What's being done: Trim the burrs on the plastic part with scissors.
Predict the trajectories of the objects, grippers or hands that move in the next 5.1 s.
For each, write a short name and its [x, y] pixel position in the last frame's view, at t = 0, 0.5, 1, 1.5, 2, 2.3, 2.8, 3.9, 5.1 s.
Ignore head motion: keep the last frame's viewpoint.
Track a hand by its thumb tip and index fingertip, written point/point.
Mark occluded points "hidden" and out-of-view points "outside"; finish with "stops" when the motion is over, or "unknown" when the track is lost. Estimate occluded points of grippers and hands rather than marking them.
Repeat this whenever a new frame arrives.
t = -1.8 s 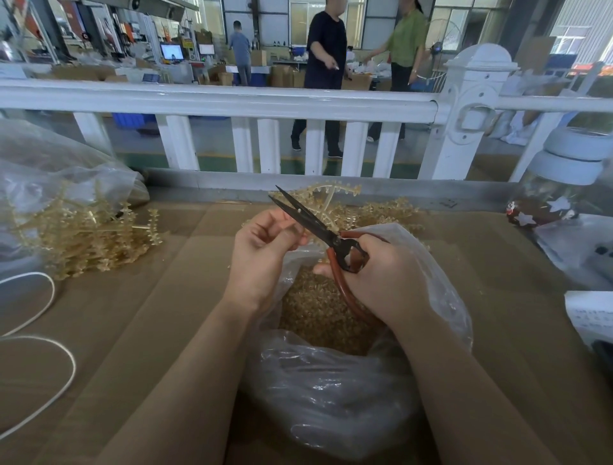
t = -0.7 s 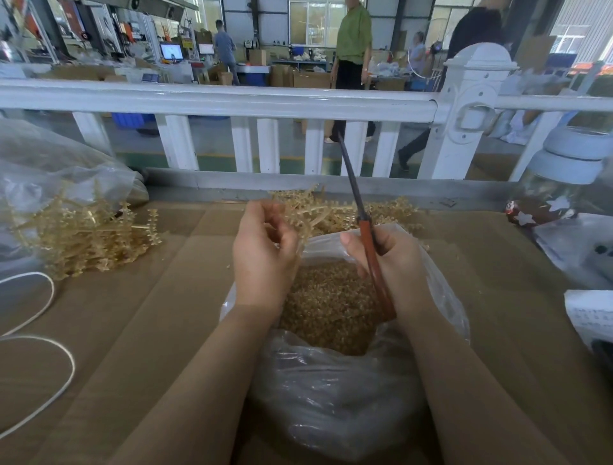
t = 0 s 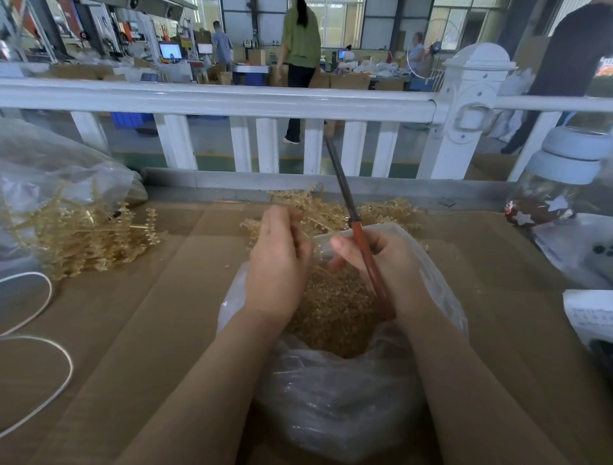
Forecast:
red-handled scissors: [355, 223] [363, 216] [367, 215] [390, 209] [387, 208] [385, 208] [327, 246] [332, 241] [332, 251]
amber branched plastic part: [311, 230] [320, 234] [322, 239] [342, 232] [337, 236] [283, 209] [298, 217] [270, 200] [259, 205]
left hand: [296, 233]/[297, 218] [310, 239]/[307, 220] [291, 213]/[302, 225] [318, 223]/[326, 240] [332, 250]/[336, 256] [289, 222]/[300, 227] [301, 235]/[304, 247] [276, 215]/[288, 222] [274, 222]/[279, 222]
right hand: [332, 236]/[331, 249] [334, 241]/[336, 239] [336, 240]/[337, 239] [356, 234]/[353, 232] [350, 224]/[354, 233] [353, 225]/[352, 230] [307, 271]/[322, 267] [311, 260]/[328, 261] [320, 258]/[335, 257]

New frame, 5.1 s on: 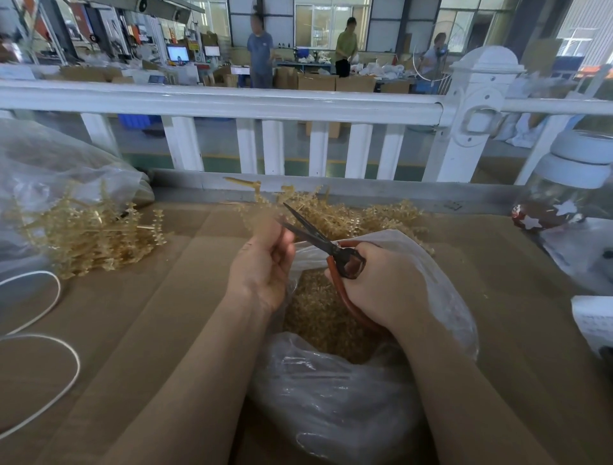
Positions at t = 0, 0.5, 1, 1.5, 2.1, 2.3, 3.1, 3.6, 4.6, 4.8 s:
red-handled scissors: [338, 253] [340, 251] [339, 251] [338, 250] [339, 248] [340, 247] [338, 248] [340, 246] [339, 248] [356, 233]
amber branched plastic part: [266, 206] [277, 208] [275, 207] [274, 207] [275, 208] [276, 207] [282, 211] [286, 213] [259, 209] [268, 210]
left hand: [281, 224]/[286, 223] [291, 228]/[299, 223] [292, 230]/[299, 224] [292, 228]/[298, 222] [295, 229]/[299, 224] [299, 229]/[303, 224] [296, 230]/[300, 227] [301, 232]/[307, 232] [276, 221]/[280, 222] [282, 223]/[284, 228]
right hand: [326, 260]/[341, 259] [328, 259]/[343, 257] [324, 257]/[345, 252] [320, 261]/[340, 255] [321, 260]/[343, 254] [323, 260]/[345, 252] [320, 258]/[345, 260] [322, 257]/[348, 254] [322, 261]/[343, 256] [340, 241]/[352, 254]

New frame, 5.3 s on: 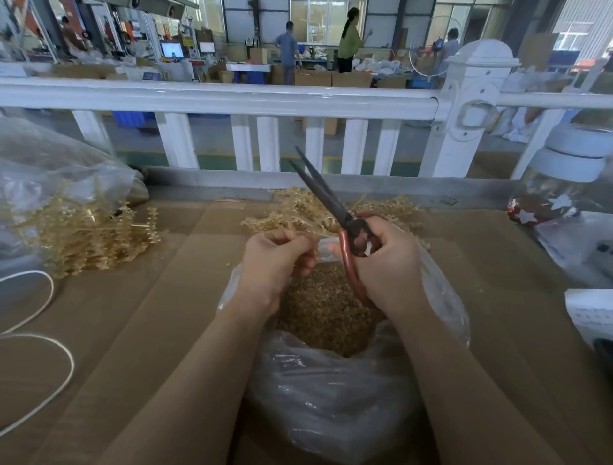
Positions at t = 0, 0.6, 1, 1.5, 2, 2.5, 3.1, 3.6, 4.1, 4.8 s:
red-handled scissors: [350, 226] [367, 214] [368, 212] [362, 215] [365, 210] [330, 246] [334, 245] [333, 241] [331, 240] [328, 241]
amber branched plastic part: [302, 225] [331, 236] [325, 226] [320, 219] [299, 205] [283, 202] [269, 200] [275, 201] stops
left hand: [314, 243]/[314, 247] [334, 257]/[335, 241] [326, 235]/[333, 239] [321, 232]/[334, 228] [298, 218]/[303, 218] [280, 212]/[287, 209] [266, 211]/[274, 206] [277, 215]/[280, 209] [279, 213]/[275, 203] [279, 215]/[275, 205]
right hand: [329, 237]/[343, 239] [342, 232]/[348, 232] [340, 232]/[346, 225] [332, 236]/[334, 227] [334, 231]/[350, 225] [309, 265]/[327, 244] [314, 259]/[332, 243] [312, 259]/[339, 246] [309, 259]/[340, 252] [303, 261]/[340, 260]

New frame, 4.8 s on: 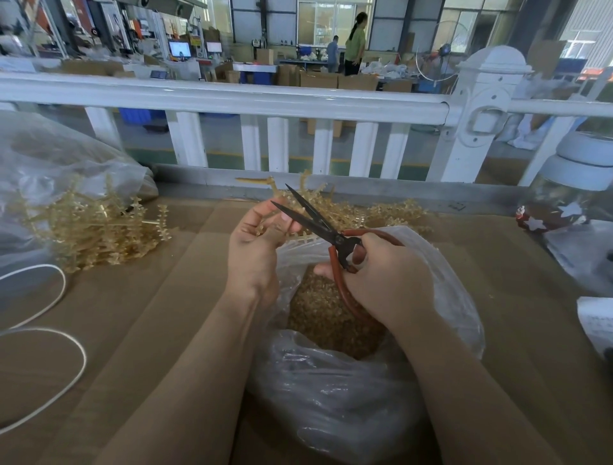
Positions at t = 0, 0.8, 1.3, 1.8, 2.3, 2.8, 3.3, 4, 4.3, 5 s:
amber branched plastic part: [286, 204] [299, 201] [297, 200] [302, 196] [307, 204] [309, 208] [309, 209] [314, 210] stops
left hand: [292, 215]/[288, 205] [302, 214]/[293, 201] [302, 213]/[296, 201] [299, 212]/[295, 199] [303, 217]/[312, 217] [308, 226]/[311, 222] [310, 228]/[312, 220] [315, 227]/[318, 222] [303, 214]/[315, 219] [306, 210]/[317, 222]
right hand: [315, 262]/[351, 262] [317, 256]/[350, 252] [318, 254]/[356, 257] [323, 251]/[362, 263] [320, 255]/[352, 251] [321, 250]/[359, 254] [321, 250]/[358, 258] [326, 247]/[356, 250] [324, 250]/[356, 251] [328, 254]/[351, 251]

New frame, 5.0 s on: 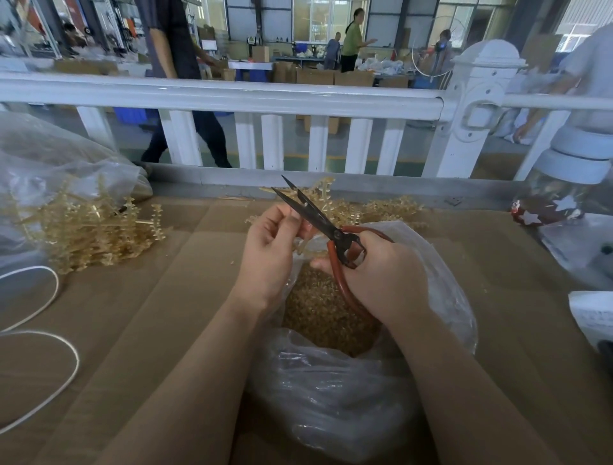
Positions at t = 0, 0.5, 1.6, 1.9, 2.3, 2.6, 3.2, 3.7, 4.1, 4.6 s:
red-handled scissors: [338, 237] [338, 237] [337, 241] [349, 228] [375, 212] [371, 213] [383, 208] [367, 215] [386, 208] [391, 206]
amber branched plastic part: [305, 209] [305, 209] [295, 215] [285, 215] [321, 231] [329, 233] [344, 231] [332, 239] [343, 226] [337, 227]
left hand: [295, 212]/[306, 224] [295, 210]/[306, 223] [277, 210]/[294, 216] [269, 209]/[286, 218] [307, 220]/[314, 232] [315, 222]/[323, 231] [338, 235]/[339, 227] [335, 243]/[333, 248] [326, 235]/[324, 216] [321, 227]/[321, 209]
right hand: [315, 256]/[341, 253] [314, 256]/[341, 254] [316, 254]/[346, 249] [338, 236]/[345, 245] [355, 217]/[346, 238] [347, 235]/[344, 238] [346, 233]/[351, 231] [336, 231]/[338, 239] [349, 223]/[360, 240] [353, 226]/[367, 238]

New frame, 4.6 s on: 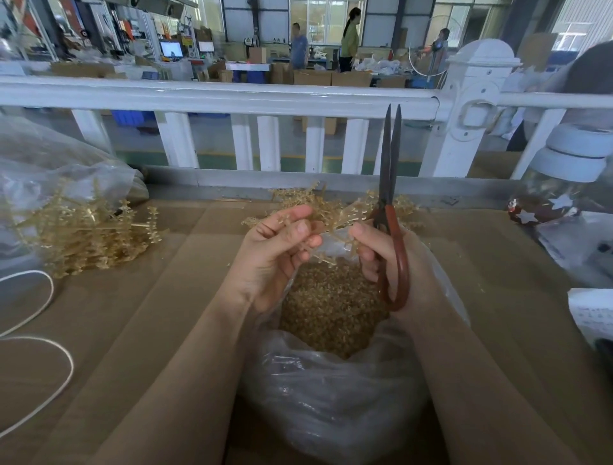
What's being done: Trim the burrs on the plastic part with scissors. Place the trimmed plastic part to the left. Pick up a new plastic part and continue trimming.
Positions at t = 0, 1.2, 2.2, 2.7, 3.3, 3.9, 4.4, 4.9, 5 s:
red-handled scissors: [386, 206] [349, 228] [347, 235] [347, 237] [352, 236] [354, 236] [353, 236] [361, 220] [366, 213]
amber branched plastic part: [332, 227] [148, 216] [180, 244] stops
amber branched plastic part: hidden hidden hidden hidden hidden hidden [301, 221] [299, 190] [309, 199]
left hand: [315, 228]/[316, 210] [156, 225]/[156, 223] [259, 242]/[248, 220] [270, 249]/[264, 224] [275, 247]/[280, 215] [269, 233]/[284, 214] [307, 226]/[313, 223] [266, 173]/[279, 174] [294, 190]/[305, 193]
right hand: [348, 226]/[362, 238] [335, 238]/[345, 240] [342, 244]/[370, 243] [342, 246]/[370, 245] [350, 242]/[371, 248] [355, 239]/[371, 246] [357, 238]/[370, 249] [353, 226]/[366, 248] [349, 222]/[358, 242]

